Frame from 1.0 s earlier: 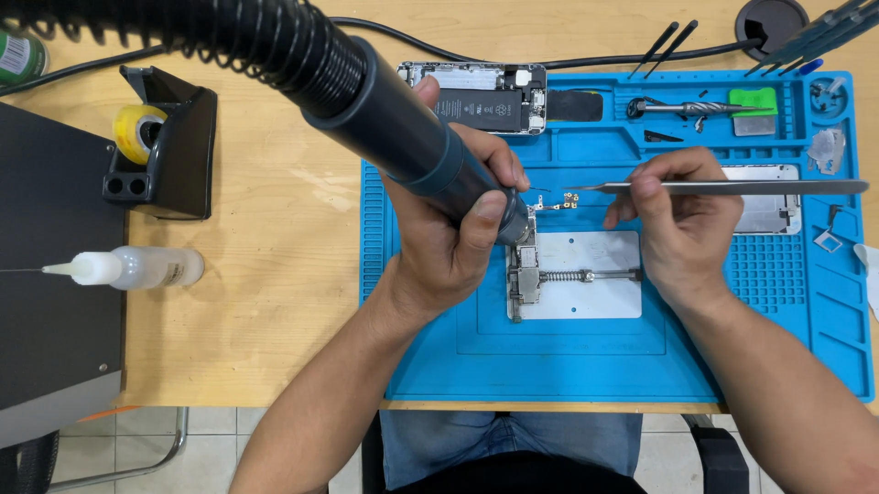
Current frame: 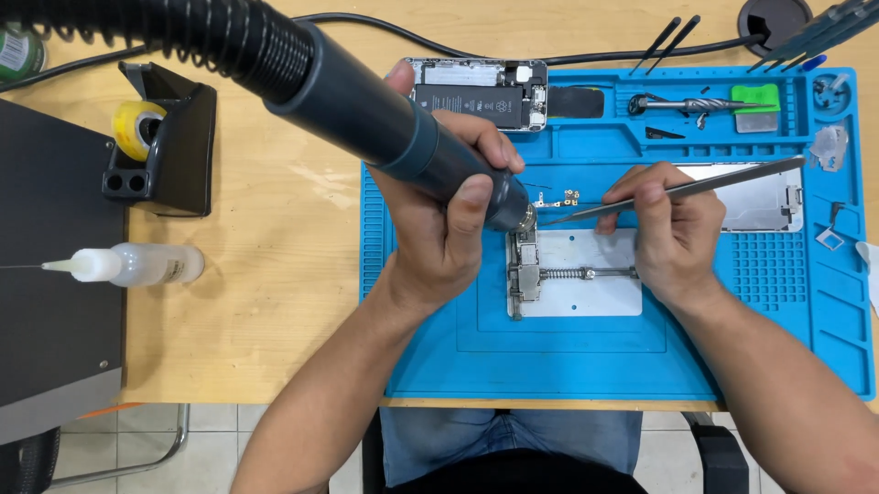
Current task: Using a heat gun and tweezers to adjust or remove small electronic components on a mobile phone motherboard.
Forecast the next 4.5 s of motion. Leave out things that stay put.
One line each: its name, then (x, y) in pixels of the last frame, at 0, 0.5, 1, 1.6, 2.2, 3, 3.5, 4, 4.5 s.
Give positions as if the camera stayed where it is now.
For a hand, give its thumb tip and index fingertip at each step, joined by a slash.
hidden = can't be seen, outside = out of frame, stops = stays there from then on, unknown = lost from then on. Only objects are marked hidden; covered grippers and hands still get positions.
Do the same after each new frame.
dark hot air gun with hose: (389, 130) (396, 137) (407, 140) (409, 140) (399, 141) (415, 142) (420, 158) (433, 149) (441, 157)
long metal tweezers: (677, 192) (658, 207) (653, 210) (660, 206) (661, 205) (661, 206) (659, 207) (659, 205) outside
left hand: (481, 178)/(403, 75) (488, 184)/(412, 81) (495, 189)/(421, 83) (497, 189)/(425, 84) (490, 188)/(417, 84) (501, 192)/(433, 88) (505, 203)/(446, 98) (510, 200)/(446, 99) (511, 199)/(449, 97)
right hand: (647, 185)/(611, 200) (623, 203)/(596, 214) (615, 208)/(592, 221) (625, 201)/(598, 213) (625, 201)/(599, 210) (627, 200)/(600, 210) (624, 201)/(596, 211) (626, 199)/(600, 210) outside/(832, 263)

